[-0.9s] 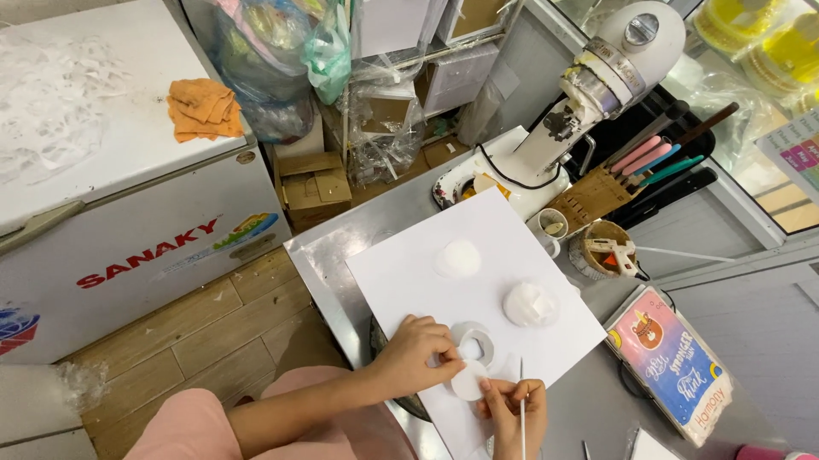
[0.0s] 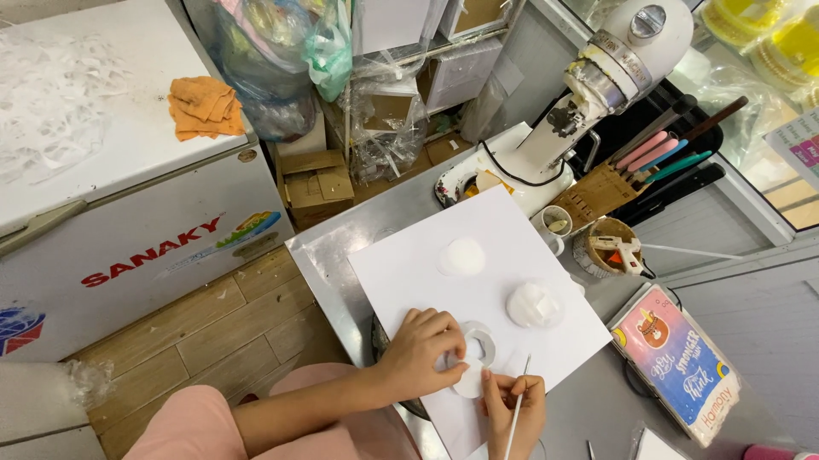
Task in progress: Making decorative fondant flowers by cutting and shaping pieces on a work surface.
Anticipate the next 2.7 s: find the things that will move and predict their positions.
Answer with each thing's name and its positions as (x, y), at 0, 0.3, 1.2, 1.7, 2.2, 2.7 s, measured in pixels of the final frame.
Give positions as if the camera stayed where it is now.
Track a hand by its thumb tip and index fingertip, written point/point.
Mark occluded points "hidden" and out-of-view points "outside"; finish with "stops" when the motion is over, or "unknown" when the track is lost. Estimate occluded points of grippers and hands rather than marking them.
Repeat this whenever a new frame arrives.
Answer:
thin white-handled brush: (517, 409) (503, 402) outside (575, 448) (532, 393) (537, 407)
thin round white petal: (468, 379) (464, 374) (469, 369) (460, 354) stops
left hand: (464, 369)/(454, 364) (470, 366)/(463, 364) (466, 362)/(462, 356) (451, 281)/(448, 235) (444, 276)/(444, 253) (449, 245)/(449, 242)
right hand: (487, 370)/(512, 391) (482, 371)/(502, 386) (563, 455)/outside (581, 452)/(587, 454) (537, 410)/(528, 387) (532, 400)/(525, 385)

